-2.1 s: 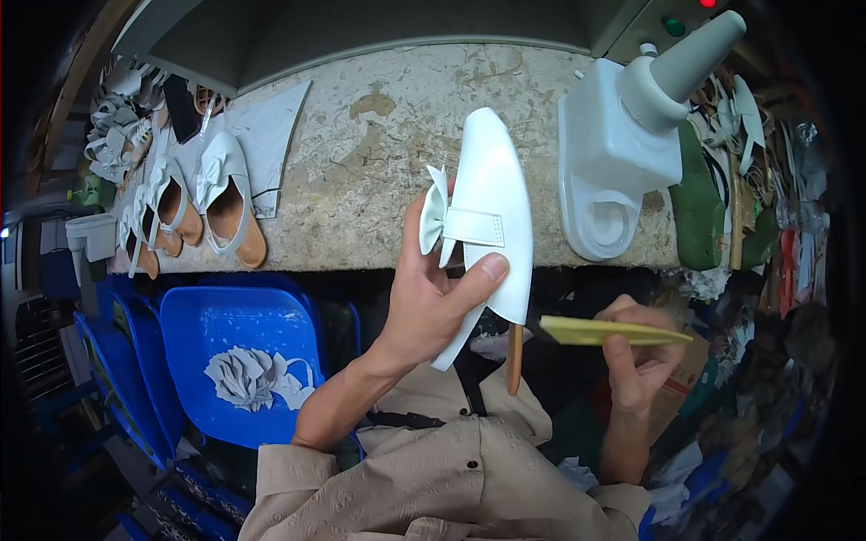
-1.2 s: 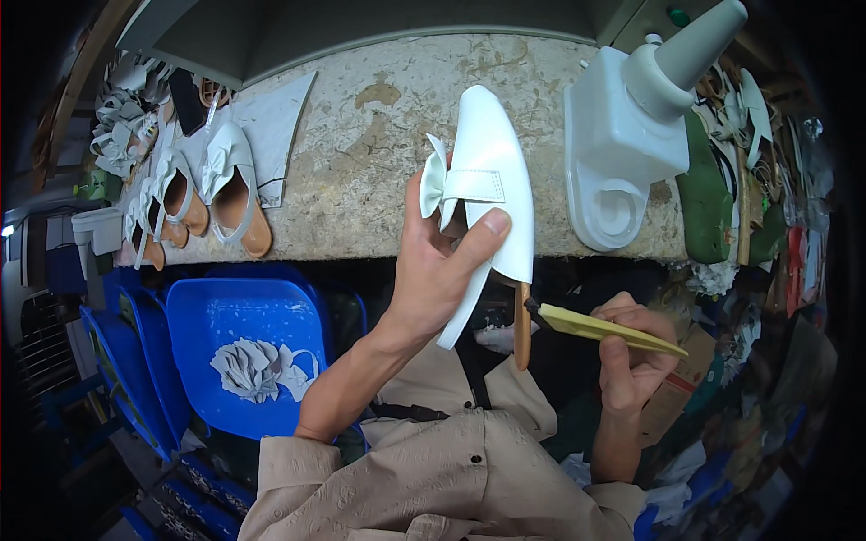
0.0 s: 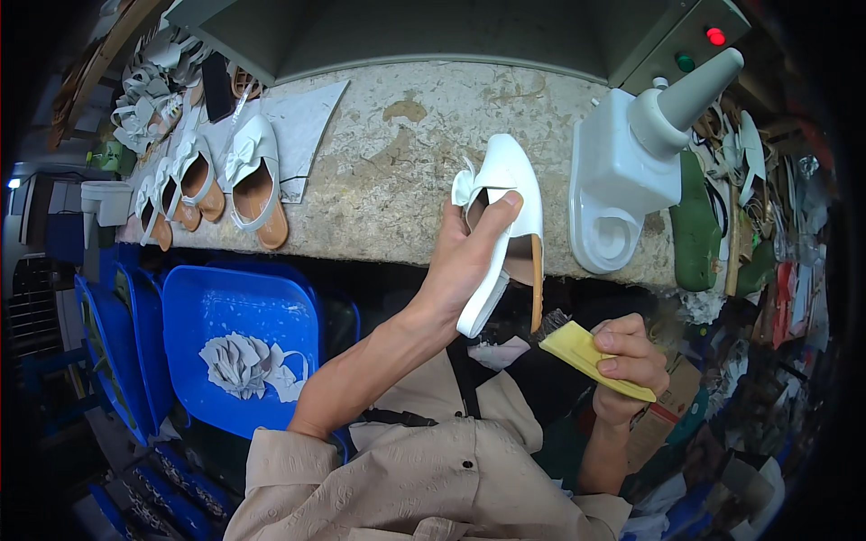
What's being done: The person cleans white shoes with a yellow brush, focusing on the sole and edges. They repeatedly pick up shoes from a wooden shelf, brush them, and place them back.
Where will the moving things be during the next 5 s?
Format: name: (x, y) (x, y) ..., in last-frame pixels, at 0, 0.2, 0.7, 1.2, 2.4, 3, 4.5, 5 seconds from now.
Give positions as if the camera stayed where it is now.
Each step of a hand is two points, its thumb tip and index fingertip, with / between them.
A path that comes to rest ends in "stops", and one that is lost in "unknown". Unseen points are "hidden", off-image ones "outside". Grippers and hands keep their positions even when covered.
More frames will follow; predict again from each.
yellow brush: (593, 358) (608, 361) (588, 292) (605, 236) (604, 253) (576, 298) (704, 340) (692, 321)
white slingback shoe with bow: (502, 223) (505, 225) (499, 233) (493, 250) (481, 259) (469, 256) hidden hidden
left hand: (513, 200)/(492, 193) (508, 198)/(496, 193) (495, 214)/(514, 211) (472, 270)/(491, 235) (479, 315)/(473, 227) (465, 318)/(461, 243) unknown
right hand: (598, 378)/(600, 363) (616, 382)/(615, 367) (593, 301)/(603, 271) (612, 239)/(611, 211) (596, 253)/(610, 230) (569, 294)/(585, 265) (704, 342)/(707, 327) (692, 327)/(693, 312)

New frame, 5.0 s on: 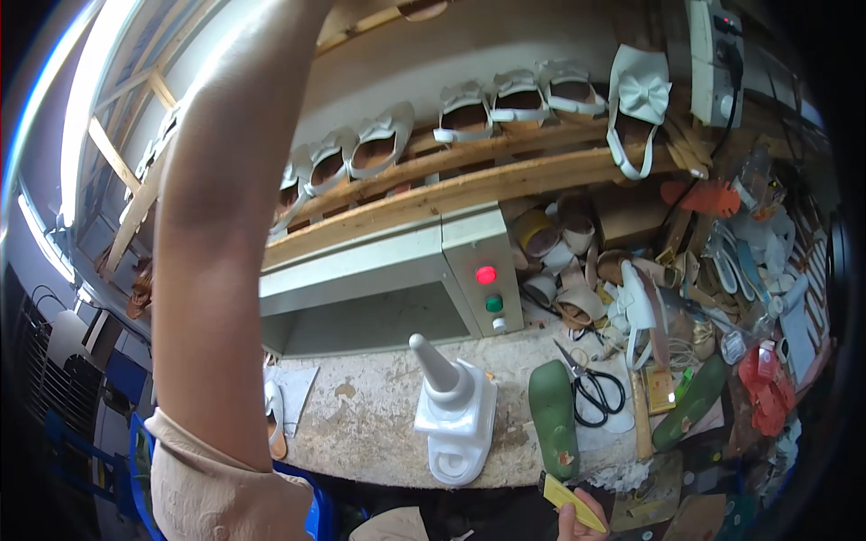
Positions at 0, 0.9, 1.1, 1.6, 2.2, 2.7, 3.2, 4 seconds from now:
yellow brush: (571, 502) (573, 501) (570, 506) (526, 508) (522, 510) (516, 512) (513, 528) (502, 529)
white slingback shoe with bow: hidden hidden hidden (163, 248) (176, 240) (185, 225) (163, 297) (298, 379)
white slingback shoe with bow: hidden hidden hidden (168, 270) (178, 267) (201, 256) (184, 345) (309, 415)
left hand: outside outside (240, 168)/(234, 140) (277, 212)/(276, 196) (199, 246)/(185, 224) (188, 237)/(190, 221) (153, 323)/(150, 313) (288, 416)/(287, 394)
right hand: (567, 508)/(576, 494) (576, 510)/(586, 497) (567, 514)/(579, 501) (528, 520)/(545, 506) (519, 518)/(534, 507) (511, 524)/(526, 514) (506, 532)/(526, 522) (513, 532)/(515, 512)

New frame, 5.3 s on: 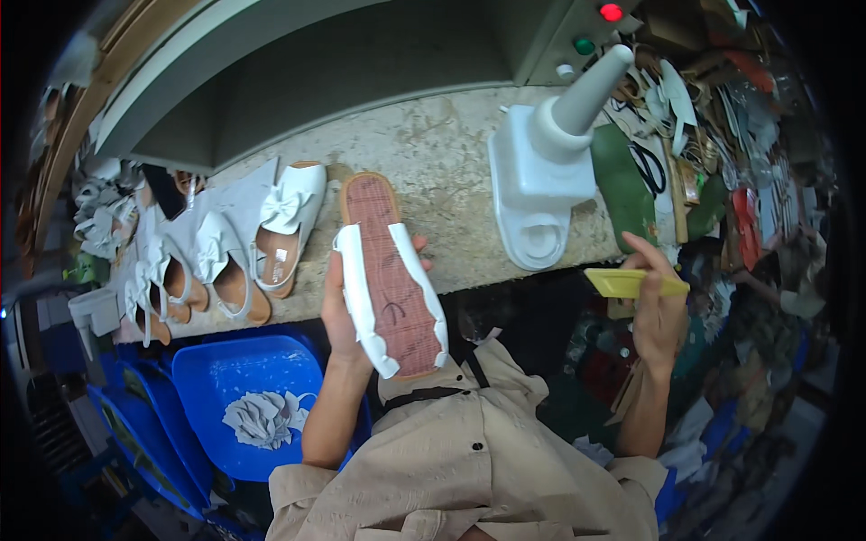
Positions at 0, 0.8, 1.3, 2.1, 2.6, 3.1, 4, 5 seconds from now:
yellow brush: (633, 283) (568, 239) (511, 243) (560, 279) (541, 310) (562, 313) (530, 305) (526, 379)
white slingback shoe with bow: (390, 281) (394, 275) (416, 288) (424, 288) (432, 304) stops
left hand: (333, 253)/(394, 228) (338, 262)/(389, 239) (440, 319)/(433, 265) (459, 327)/(455, 275) (456, 335)/(452, 273) (457, 342)/(457, 282) (442, 318)/(441, 261) (420, 296)/(441, 260)
right hand: (640, 268)/(623, 247) (568, 243)/(563, 233) (527, 253)/(530, 226) (561, 289)/(575, 271) (552, 324)/(553, 311) (559, 316)/(564, 303) (527, 315)/(539, 290) (518, 379)/(536, 368)

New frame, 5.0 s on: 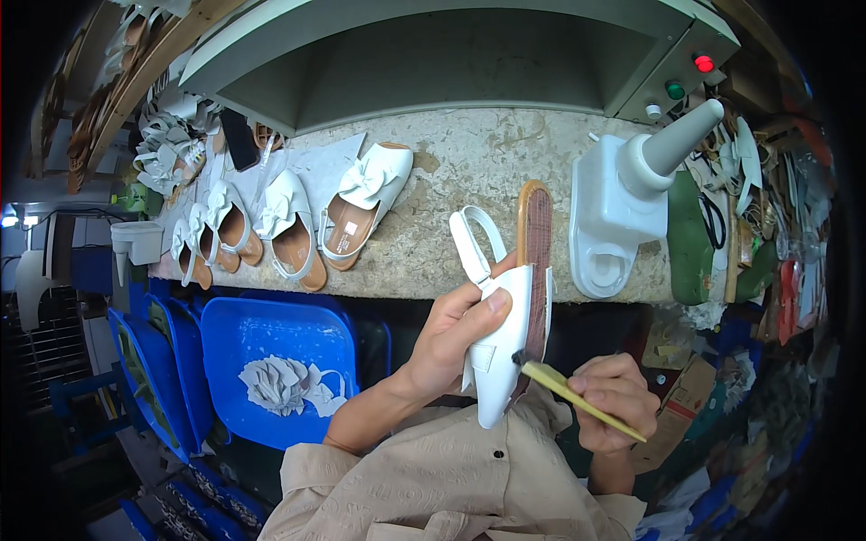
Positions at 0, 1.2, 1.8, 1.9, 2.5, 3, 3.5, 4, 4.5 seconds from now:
yellow brush: (576, 398) (561, 370) (673, 294) (656, 287) (637, 280) (580, 306) (578, 352) (570, 382) (598, 371)
white slingback shoe with bow: (509, 311) (508, 295) (504, 298) (493, 298) (475, 276) (494, 277) (500, 265) (506, 271) (512, 279)
left hand: (498, 296)/(519, 267) (496, 261)/(524, 240) (453, 275)/(496, 262) (442, 290)/(478, 270) (432, 279)/(465, 271) (481, 285)/(483, 252) (490, 264)/(497, 245) (497, 252)/(508, 248) (504, 254)/(517, 249)
right hand: (568, 397)/(589, 388) (556, 398)/(565, 385) (669, 301)/(674, 290) (657, 292)/(659, 279) (636, 282)/(633, 265) (584, 320)/(597, 294) (573, 362)/(592, 348) (565, 397)/(581, 385) (591, 372)/(613, 352)

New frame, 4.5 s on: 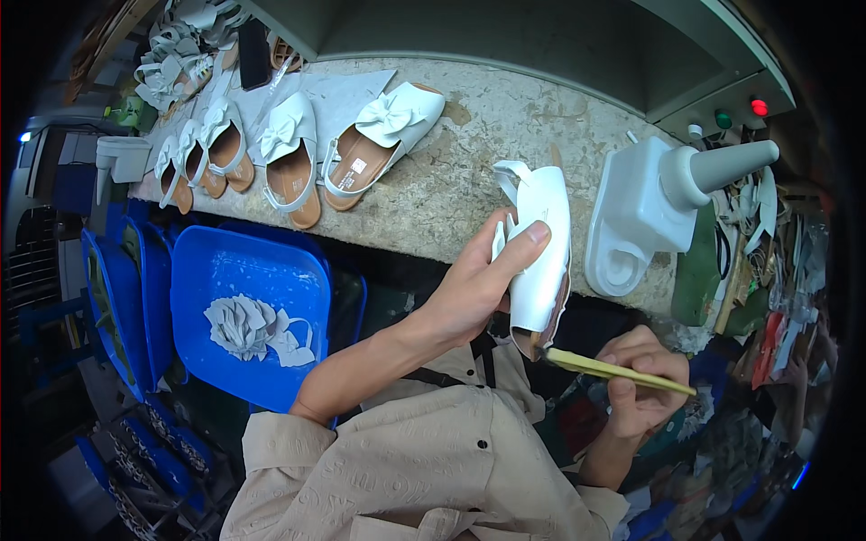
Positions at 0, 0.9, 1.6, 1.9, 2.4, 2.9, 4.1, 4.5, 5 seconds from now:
yellow brush: (614, 371) (597, 359) (697, 343) (662, 356) (666, 384) (676, 351) (638, 397) (648, 388) (659, 389)
white slingback shoe with bow: (537, 254) (539, 233) (532, 282) (535, 286) (531, 292) (530, 298) (544, 316) stops
left hand: (539, 225)/(544, 224) (538, 207)/(539, 194) (534, 321)/(570, 280) (536, 322)/(571, 297) (534, 337)/(571, 298) (529, 330)/(564, 323) (532, 360)/(580, 291) (529, 351)/(579, 283) (536, 354)/(583, 275)
right hand: (605, 370)/(633, 353) (575, 331)/(595, 318) (711, 359)/(702, 312) (650, 368)/(671, 348) (657, 389)/(671, 370) (678, 354)/(682, 330) (634, 407)/(648, 396) (644, 397)/(655, 395) (652, 413)/(659, 402)

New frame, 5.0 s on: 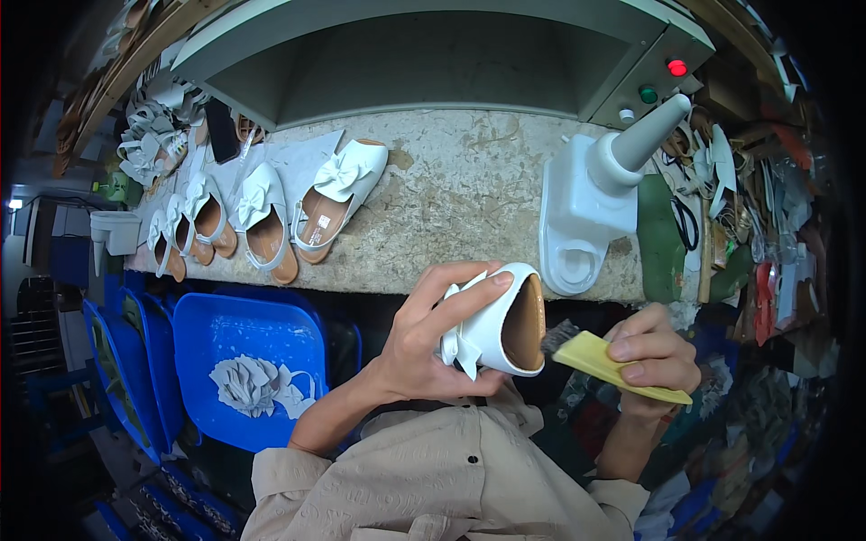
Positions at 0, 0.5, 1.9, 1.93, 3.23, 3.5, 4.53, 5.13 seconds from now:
yellow brush: (614, 365) (625, 343) (562, 394) (568, 384) (607, 271) (574, 272) (572, 324) (523, 365)
white slingback shoe with bow: (492, 319) (489, 317) (491, 306) (492, 306) (449, 301) (473, 311) stops
left hand: (496, 358)/(511, 277) (492, 356)/(509, 277) (512, 352)/(500, 258) (512, 351)/(500, 258) (415, 292)/(435, 287) (467, 318)/(466, 275) (476, 307)/(474, 271) (463, 295)/(473, 278)
right hand: (613, 389)/(617, 377) (631, 347)/(630, 324) (554, 396)/(573, 389) (551, 391)/(571, 382) (609, 271)/(605, 259) (576, 279)/(585, 255) (559, 334)/(577, 323) (524, 362)/(543, 349)

